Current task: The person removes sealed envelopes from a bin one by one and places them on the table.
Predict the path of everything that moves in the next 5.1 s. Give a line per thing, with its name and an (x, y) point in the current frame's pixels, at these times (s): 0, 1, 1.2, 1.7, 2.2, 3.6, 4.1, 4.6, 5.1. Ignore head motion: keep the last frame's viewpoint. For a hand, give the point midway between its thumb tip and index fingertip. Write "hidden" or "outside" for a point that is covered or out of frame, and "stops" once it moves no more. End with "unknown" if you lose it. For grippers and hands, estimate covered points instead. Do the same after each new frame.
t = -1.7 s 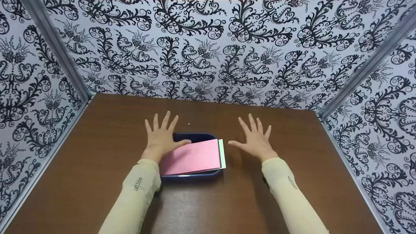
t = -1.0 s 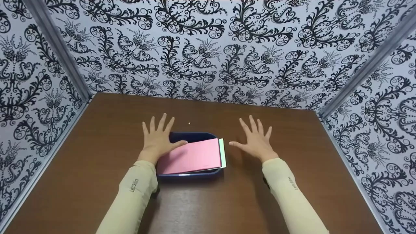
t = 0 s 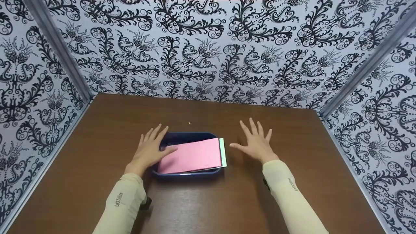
left hand: (174, 138) (164, 139) (162, 140) (158, 140) stops

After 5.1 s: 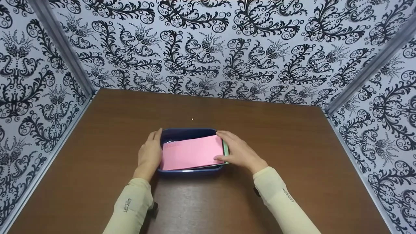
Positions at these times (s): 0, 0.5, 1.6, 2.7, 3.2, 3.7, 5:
right hand: (217, 147) (216, 151) (215, 149) (227, 145) (227, 144) (227, 144) (224, 140)

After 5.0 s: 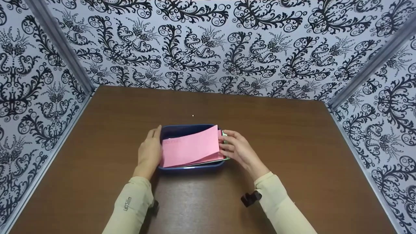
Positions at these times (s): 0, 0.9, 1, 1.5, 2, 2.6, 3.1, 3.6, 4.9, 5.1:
pink envelope: (192, 148) (192, 148) (192, 148) (192, 148) (192, 148) (192, 148) (192, 146) (192, 145) (201, 134) (205, 130)
right hand: (225, 136) (219, 139) (219, 139) (218, 140) (217, 142) (217, 144) (218, 144) (219, 144) (233, 138) (237, 135)

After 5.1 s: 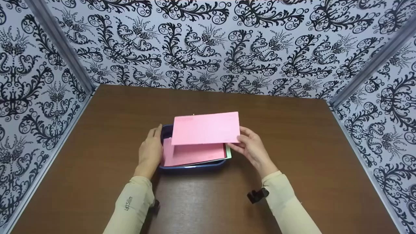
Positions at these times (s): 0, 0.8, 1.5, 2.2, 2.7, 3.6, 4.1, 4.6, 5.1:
pink envelope: (206, 129) (228, 113) (240, 105) (245, 105) stops
right hand: (238, 134) (259, 121) (269, 112) (273, 110) (272, 107) (281, 101) (287, 100) stops

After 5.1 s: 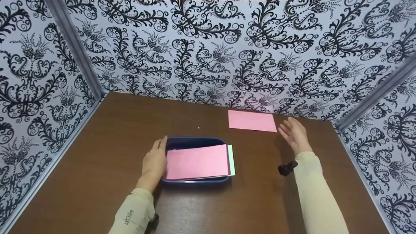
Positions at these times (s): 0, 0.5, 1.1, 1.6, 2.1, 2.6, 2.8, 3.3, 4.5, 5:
right hand: (292, 120) (289, 120) (285, 125) (284, 128) (280, 132) (277, 133) (276, 134) (271, 133) (262, 132) (255, 135)

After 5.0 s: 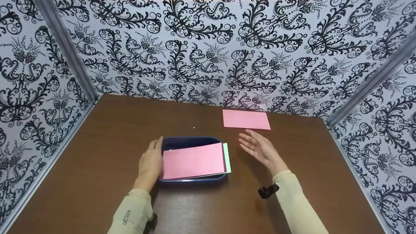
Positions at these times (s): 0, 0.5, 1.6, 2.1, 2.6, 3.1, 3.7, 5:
right hand: (250, 133) (245, 136) (237, 143) (233, 146) (232, 148) (231, 147) (223, 150) (216, 155)

